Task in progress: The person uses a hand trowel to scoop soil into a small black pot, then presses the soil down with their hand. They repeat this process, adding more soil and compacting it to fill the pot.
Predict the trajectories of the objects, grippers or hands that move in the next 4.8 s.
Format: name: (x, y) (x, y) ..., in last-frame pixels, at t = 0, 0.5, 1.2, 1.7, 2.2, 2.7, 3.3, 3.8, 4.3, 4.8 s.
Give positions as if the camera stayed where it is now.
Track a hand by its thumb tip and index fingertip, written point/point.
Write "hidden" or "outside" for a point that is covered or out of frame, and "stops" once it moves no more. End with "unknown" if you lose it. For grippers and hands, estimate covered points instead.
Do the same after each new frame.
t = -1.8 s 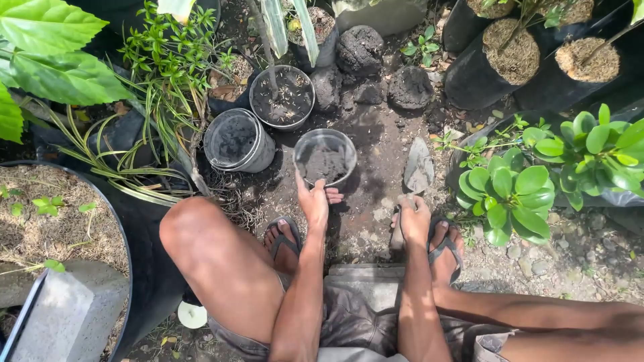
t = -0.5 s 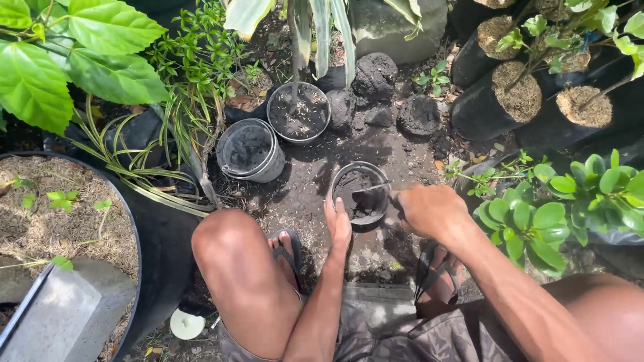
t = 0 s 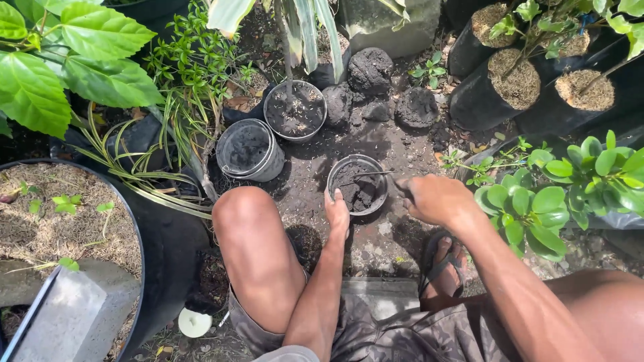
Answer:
small dark plastic pot with soil: (357, 185) (362, 188) (364, 187) (357, 188) (354, 185) (352, 187) (359, 189) (356, 184) (354, 199) (358, 201)
metal hand trowel: (390, 176) (381, 207) (386, 205) (420, 164) (447, 106) (456, 107) (467, 90) (406, 161) (385, 184) (372, 180)
left hand: (338, 190)/(331, 184) (327, 176)/(331, 181) (332, 175)/(336, 178) (345, 184)/(345, 179) (378, 214)/(358, 210) (370, 223)/(356, 213) (381, 140)/(383, 146) (343, 194)/(338, 181) (321, 175)/(337, 177) (329, 174)/(348, 174)
right hand: (405, 199)/(412, 194) (391, 230)/(400, 223) (402, 223)/(399, 212) (432, 189)/(428, 166) (441, 145)/(451, 116) (449, 149)/(458, 117) (455, 127)/(468, 100) (422, 190)/(414, 163) (402, 218)/(400, 201) (390, 206)/(391, 197)

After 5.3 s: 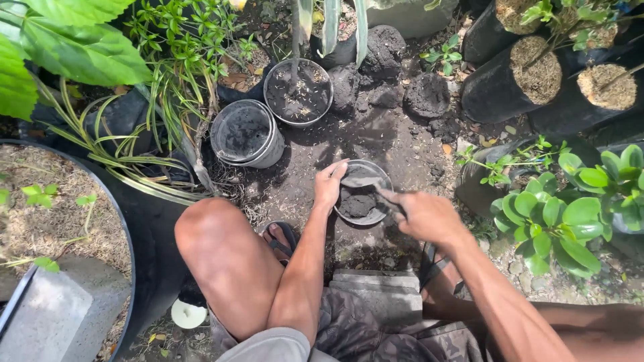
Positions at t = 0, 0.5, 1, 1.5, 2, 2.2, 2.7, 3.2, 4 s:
small dark plastic pot with soil: (361, 193) (369, 194) (370, 194) (374, 189) (377, 186) (375, 190) (374, 189) (375, 193) (369, 184)
metal hand trowel: (377, 185) (390, 177) (373, 188) (396, 172) (389, 173) (384, 183) (391, 183) (373, 194) (411, 173)
left hand: (345, 168)/(348, 162) (339, 164)/(355, 162) (345, 166)/(349, 162) (338, 162)/(356, 158) (351, 160)/(361, 157) (356, 164)/(360, 160) (335, 155)/(357, 158) (347, 162)/(357, 162) (342, 164)/(344, 163)
right hand: (401, 215)/(393, 199) (410, 214)/(415, 205) (390, 219)/(386, 203) (416, 207)/(414, 197) (396, 203)/(406, 195) (395, 215)/(388, 190) (425, 226)/(419, 202) (409, 221)/(398, 203) (434, 209)/(428, 193)

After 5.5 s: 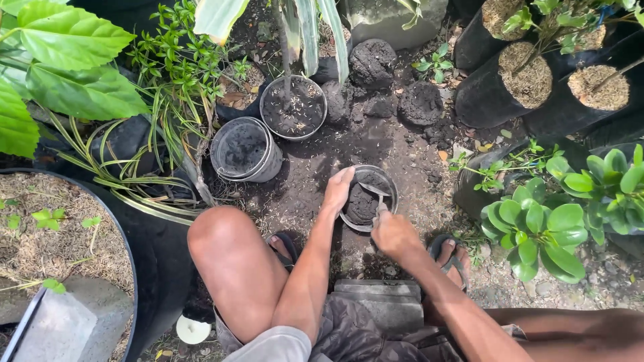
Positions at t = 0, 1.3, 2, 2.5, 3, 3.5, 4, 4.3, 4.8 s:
small dark plastic pot with soil: (366, 198) (364, 207) stops
metal hand trowel: (381, 198) (375, 201) (376, 211) (376, 211) (372, 202) (378, 203) (389, 204) (397, 194) (377, 208)
left hand: (353, 169)/(355, 169) (349, 179)/(355, 175) (345, 177)/(353, 175) stops
right hand: (377, 225)/(382, 215) (383, 216)/(395, 218) unknown

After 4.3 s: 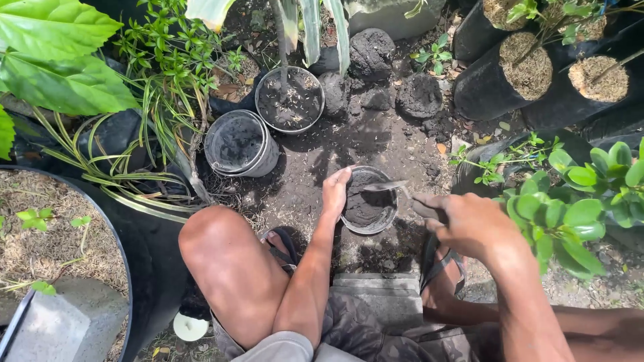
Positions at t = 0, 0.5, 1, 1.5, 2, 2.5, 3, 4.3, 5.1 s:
metal hand trowel: (404, 189) (383, 204) (392, 207) (403, 210) (392, 217) (395, 214) (398, 212) (403, 204) (401, 199)
right hand: (421, 226)/(421, 210) (404, 225)/(404, 214) (411, 233)/(417, 227) (424, 241)/(427, 232) (414, 239)/(420, 231) (416, 241)/(422, 233) (416, 242)/(419, 237) (437, 233)/(439, 227) (411, 227)/(413, 220)

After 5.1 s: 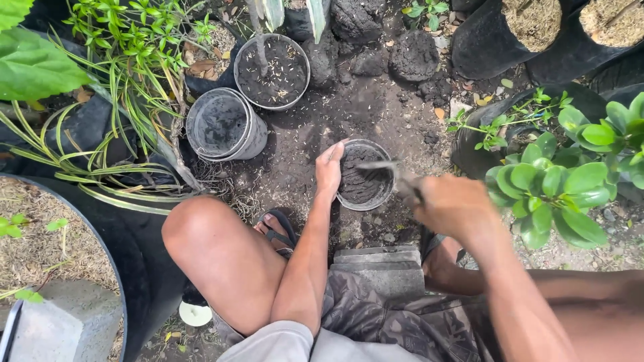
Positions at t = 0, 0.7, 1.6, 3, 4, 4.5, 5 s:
metal hand trowel: (394, 171) (395, 181) (366, 191) (372, 187) (393, 175) (384, 181) (381, 192)
left hand: (339, 147)/(348, 142) (332, 144)/(343, 140) (334, 144)/(345, 140) (340, 148)/(346, 146) (337, 164)/(333, 160) (342, 160)/(335, 157) (336, 146)/(335, 151)
right hand: (407, 200)/(410, 191) (408, 207)/(406, 197) (405, 210)/(386, 199) (392, 207)/(391, 197) (407, 200)/(406, 192) (406, 205)/(400, 197) (405, 214)/(401, 208)

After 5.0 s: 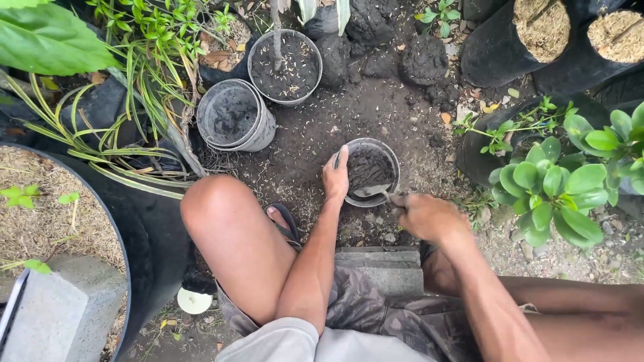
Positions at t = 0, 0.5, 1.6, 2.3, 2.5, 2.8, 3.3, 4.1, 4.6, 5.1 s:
metal hand trowel: (387, 194) (401, 199) (400, 199) (402, 194) (397, 198) (393, 196) (394, 196) (393, 190) (468, 102) (389, 166)
left hand: (345, 148)/(343, 153) (339, 151)/(341, 155) (340, 153)/(341, 156) (340, 153)/(342, 154) (339, 152)/(341, 154) (338, 151)/(341, 153) (340, 152)/(341, 154) (334, 154)/(339, 155) (336, 161)/(337, 164) (349, 149)/(352, 146)
right hand: (411, 218)/(406, 211) (417, 221)/(417, 218) (421, 220)/(426, 224) (416, 213)/(425, 213) (415, 225)/(424, 219) (411, 221)/(417, 217) (405, 219)/(409, 215) (408, 210)/(404, 211) (440, 152)/(446, 146) (379, 165)/(374, 166)

